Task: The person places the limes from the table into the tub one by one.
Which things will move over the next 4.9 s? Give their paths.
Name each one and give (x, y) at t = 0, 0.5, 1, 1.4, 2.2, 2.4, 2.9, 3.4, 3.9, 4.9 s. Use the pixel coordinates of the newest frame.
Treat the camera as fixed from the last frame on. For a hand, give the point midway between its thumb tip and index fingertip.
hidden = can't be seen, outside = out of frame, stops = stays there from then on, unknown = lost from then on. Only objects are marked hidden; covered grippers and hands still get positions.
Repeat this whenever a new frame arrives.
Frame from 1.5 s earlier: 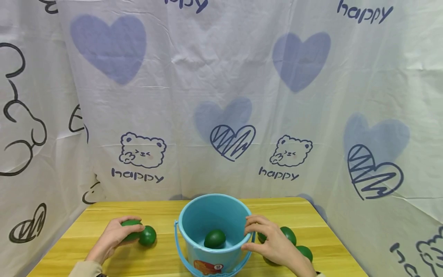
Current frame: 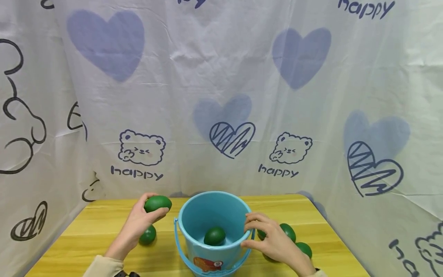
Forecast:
green lime: (158, 205) (166, 201) (175, 204) (182, 209) (211, 234) stops
left hand: (166, 199) (173, 196) (182, 201) (190, 206) (192, 211) (191, 210) (188, 207) (177, 207) (163, 209) (148, 219)

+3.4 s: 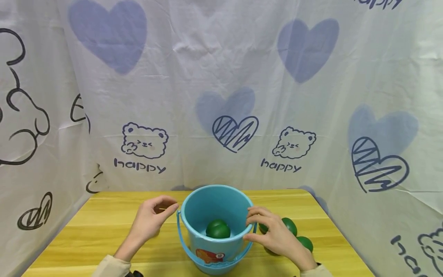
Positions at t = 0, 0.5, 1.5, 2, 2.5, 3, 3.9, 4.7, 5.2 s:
green lime: (149, 225) (149, 225) (150, 225) (151, 226) (152, 228) (150, 221) (159, 204) (172, 198) (184, 198)
left hand: (180, 200) (166, 202) (151, 212) (155, 214) (156, 218) (159, 211) (170, 196) (181, 192) (189, 195)

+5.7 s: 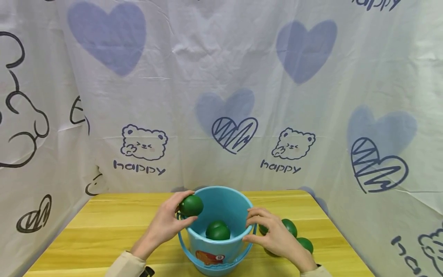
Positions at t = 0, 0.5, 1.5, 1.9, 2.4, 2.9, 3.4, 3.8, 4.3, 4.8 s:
green lime: (191, 206) (202, 229) stops
green lime: (304, 247) (304, 247) (304, 247) (304, 247) (304, 247) (299, 250) (301, 250) (308, 243) (302, 227) (284, 217)
left hand: (196, 202) (197, 201) (199, 222) (197, 230) stops
right hand: (241, 228) (241, 228) (260, 205) (275, 208) (292, 222) (294, 238) (292, 239) (298, 232) (288, 218) (272, 209)

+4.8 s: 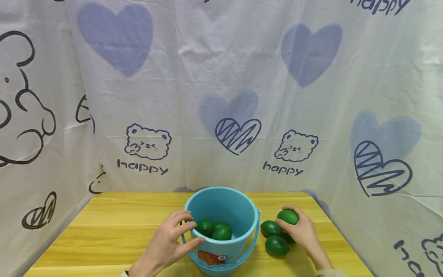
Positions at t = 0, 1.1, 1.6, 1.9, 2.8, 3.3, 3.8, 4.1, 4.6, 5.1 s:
green lime: (288, 219) (268, 202) (252, 202) (247, 201) (237, 231) stops
right hand: (275, 210) (258, 195) (243, 196) (238, 196) (240, 196) (253, 198) (266, 206) (271, 217) (273, 228) (269, 238)

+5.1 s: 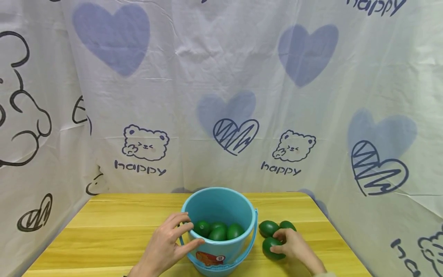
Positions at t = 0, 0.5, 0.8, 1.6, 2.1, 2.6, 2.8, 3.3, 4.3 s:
green lime: (274, 248) (273, 249) (272, 248) (277, 228) (276, 218) (271, 207) (265, 206) (258, 200) (238, 206)
right hand: (268, 238) (266, 242) (265, 240) (266, 223) (262, 212) (256, 201) (251, 200) (248, 196) (231, 193)

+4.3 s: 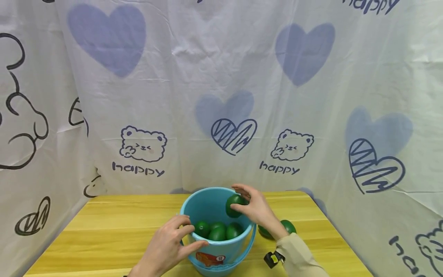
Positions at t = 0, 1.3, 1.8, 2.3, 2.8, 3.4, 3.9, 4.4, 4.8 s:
green lime: (236, 205) (218, 217) stops
green lime: (288, 229) (288, 229) (288, 229) (288, 229) (288, 229) (286, 230) (289, 228) (297, 221) (294, 214)
right hand: (229, 193) (255, 196) (267, 199) (278, 205) (280, 218) (282, 222) (284, 221) (287, 214) (284, 206)

